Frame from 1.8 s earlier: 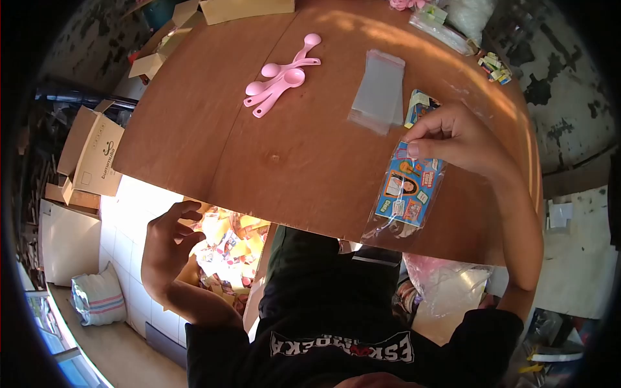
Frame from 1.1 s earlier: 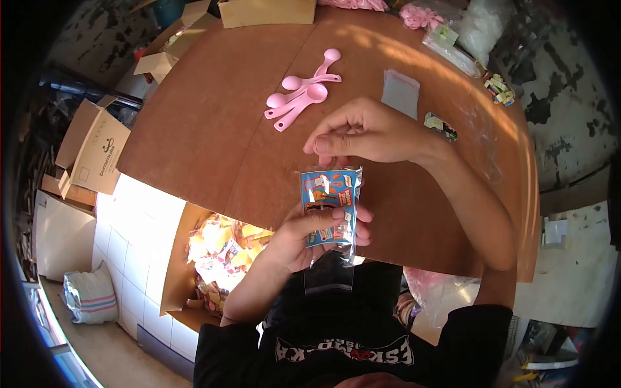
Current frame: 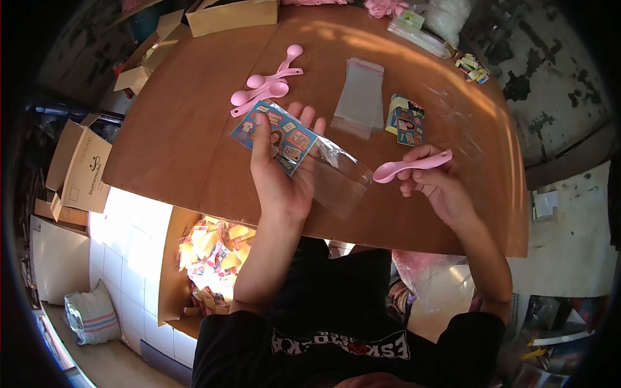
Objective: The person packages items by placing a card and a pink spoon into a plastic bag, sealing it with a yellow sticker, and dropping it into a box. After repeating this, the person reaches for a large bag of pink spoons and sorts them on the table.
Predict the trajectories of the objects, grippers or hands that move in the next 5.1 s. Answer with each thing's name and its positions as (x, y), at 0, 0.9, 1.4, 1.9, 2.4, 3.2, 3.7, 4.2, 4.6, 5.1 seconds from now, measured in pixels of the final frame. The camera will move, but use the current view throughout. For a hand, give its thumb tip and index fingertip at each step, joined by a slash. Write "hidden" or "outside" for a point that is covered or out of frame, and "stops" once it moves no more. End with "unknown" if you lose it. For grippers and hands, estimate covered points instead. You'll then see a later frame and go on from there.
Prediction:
clear plastic bag: (303, 158) (304, 165) (308, 163) (310, 165) (287, 158) (316, 171) (404, 137) (398, 120) (386, 186) (401, 182)
blue printed card with yellow back: (275, 136) (271, 150) (276, 153) (278, 156) (253, 147) (285, 152) (371, 135) (393, 147) (370, 223) (372, 206)
pink plastic spoon: (411, 166) (385, 142) (387, 152) (376, 149) (375, 190) (361, 187) (422, 137) (396, 132) hidden hidden
left hand: (255, 115)/(281, 105) (309, 156)/(265, 106) (315, 146)/(264, 110) (318, 150)/(265, 112) (270, 137)/(246, 111) (312, 147)/(278, 113) (306, 136)/(309, 124) (392, 154)/(373, 96) (389, 150)/(393, 139) (391, 178)/(405, 160)
right hand: (419, 172)/(408, 159) (379, 169)/(381, 138) (396, 157)/(380, 140) (400, 161)/(374, 140) (396, 211)/(386, 173) (390, 212)/(389, 143) (462, 129)/(443, 119) (430, 97)/(423, 102) (419, 140)/(421, 129) (430, 155)/(430, 153)

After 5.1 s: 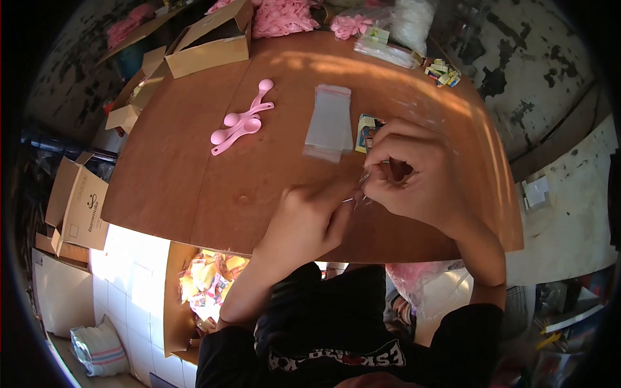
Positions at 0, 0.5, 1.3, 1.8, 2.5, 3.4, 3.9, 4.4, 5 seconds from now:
clear plastic bag: (355, 199) (331, 182) (335, 191) (341, 201) (341, 208) hidden hidden hidden hidden
blue printed card with yellow back: (329, 224) (328, 208) (335, 204) (340, 217) (340, 220) hidden hidden hidden hidden
clear plastic bag: hidden hidden hidden hidden hidden hidden (327, 135) (336, 118) (312, 128)
left hand: (348, 196)/(359, 178) (321, 168)/(315, 149) (330, 173)/(333, 159) (321, 173)/(325, 164) (316, 187)/(325, 182) (236, 302)/(226, 283) (297, 244)/(303, 234) (315, 150)/(319, 125) (308, 130)/(300, 110)
right hand: (379, 169)/(378, 167) (452, 115)/(456, 106) (357, 174)/(349, 169) (362, 173)/(356, 161) (370, 190)/(361, 182) (329, 139)/(330, 131) (334, 129)/(333, 128) (353, 107)/(352, 104) (388, 160)/(384, 149)

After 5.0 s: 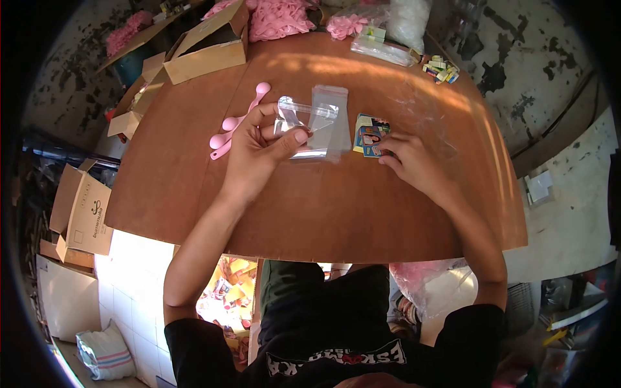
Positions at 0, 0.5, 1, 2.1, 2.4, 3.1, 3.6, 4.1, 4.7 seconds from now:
clear plastic bag: (306, 129) (277, 181) (294, 200) (327, 127) (258, 198) (188, 191) (210, 187) (259, 185) (274, 180)
blue printed card with yellow back: (374, 139) (379, 134) (342, 149) (304, 128) (244, 181) (167, 188) (185, 181) (228, 176) (247, 170)
pink plastic spoon: (223, 149) (223, 149) (223, 149) (223, 149) (223, 149) (196, 147) (276, 180) (350, 205) (321, 216)
left hand: (301, 131)/(293, 111) (296, 145)/(288, 114) (318, 168)/(316, 132) (327, 245)/(299, 178) (210, 187)/(261, 168) (175, 184)/(178, 173) (195, 174)/(197, 159) (245, 170)/(236, 155) (253, 162)/(263, 151)
right hand: (386, 159)/(381, 148) (396, 141)/(393, 131) (380, 136)/(378, 128) (354, 147)/(337, 130) (287, 212)/(269, 198) (229, 145)/(216, 139) (311, 182)/(291, 166) (365, 201)/(363, 147) (374, 231)/(379, 236)

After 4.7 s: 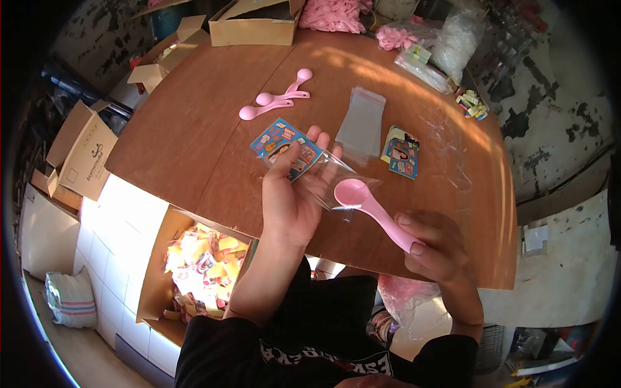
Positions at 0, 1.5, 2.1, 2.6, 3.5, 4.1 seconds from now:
clear plastic bag: (310, 167) (373, 216) (378, 229) (387, 186) (383, 191) (380, 202)
blue printed card with yellow back: (285, 149) (359, 242) (364, 255) (374, 217) (380, 209) (376, 213)
pink plastic spoon: (376, 213) (379, 217) (381, 231) (383, 193) (390, 196) (391, 197)
left hand: (296, 143)/(305, 134) (382, 186)/(386, 165) (382, 209)/(395, 190) (374, 169)/(378, 146) (371, 166)/(375, 155) (377, 196)/(380, 181)
right hand: (399, 240)/(410, 246) (411, 186)/(404, 173) (413, 193)/(418, 188) (459, 156)/(458, 155) (398, 190)/(388, 187) (406, 185)/(399, 177)

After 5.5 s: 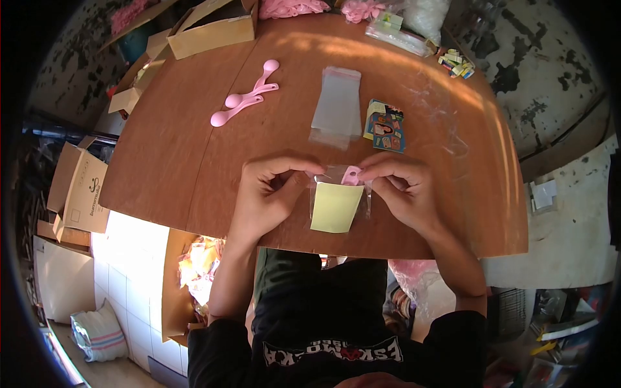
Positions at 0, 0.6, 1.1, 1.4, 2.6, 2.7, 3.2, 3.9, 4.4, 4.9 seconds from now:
clear plastic bag: (339, 200) (334, 196) (266, 289) hidden hidden hidden hidden hidden hidden hidden
blue printed card with yellow back: (336, 208) (332, 203) (263, 295) hidden hidden hidden hidden hidden hidden hidden
pink plastic spoon: (351, 177) (348, 172) (278, 280) hidden hidden hidden hidden hidden hidden hidden
clear plastic bag: hidden hidden hidden (333, 107) (338, 132) (331, 159) (334, 163) (333, 173) (317, 194) (333, 197)
blue printed card with yellow back: (387, 131) (387, 131) (387, 131) (387, 131) (387, 131) (387, 131) (385, 128) (423, 119) (371, 139) (365, 134)
left hand: (300, 175)/(320, 169) (308, 177)/(316, 161) (259, 290)/(266, 260) (230, 283)/(219, 259) (323, 151)/(326, 130) (325, 181)/(332, 162) (323, 147)/(326, 139) (323, 154)/(326, 149) (330, 169)/(334, 162) (337, 175)/(340, 173)
right hand: (370, 180)/(359, 178) (354, 195)/(354, 173) (353, 180)/(348, 164) (338, 125)/(338, 120) (358, 163)/(357, 159) (361, 184)/(358, 175) (396, 151)/(398, 141) (461, 124)/(457, 113) (407, 124)/(401, 119) (405, 120)/(401, 116)

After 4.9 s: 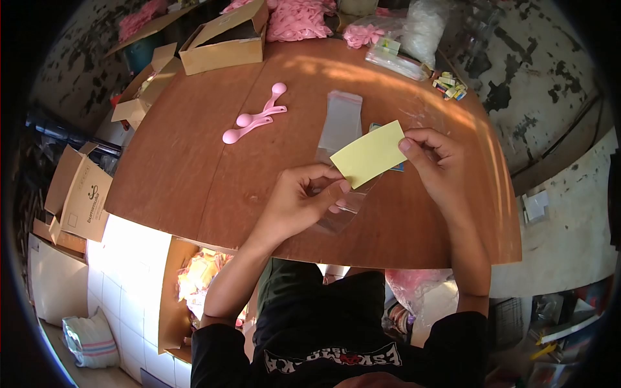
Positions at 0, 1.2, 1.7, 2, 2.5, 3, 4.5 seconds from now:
clear plastic bag: (342, 209) (336, 183) (274, 193) (271, 189) (301, 183) (345, 197) (340, 194)
blue printed card with yellow back: (370, 154) (335, 190) (264, 209) (261, 209) (293, 201) (341, 209) (329, 220)
pink plastic spoon: (261, 114) (261, 114) (261, 114) (259, 116) (374, 120) (392, 152) (336, 187)
left hand: (346, 190)/(347, 188) (356, 188)/(353, 157) (277, 205)/(264, 178) (273, 205)/(260, 178) (303, 201)/(291, 167) (346, 212)/(339, 175) (340, 165)/(339, 138)
right hand: (403, 142)/(400, 139) (351, 201)/(344, 193) (287, 102)/(283, 99) (276, 114)/(275, 106) (406, 105)/(406, 95) (419, 133)/(417, 121) (368, 155)/(362, 141)

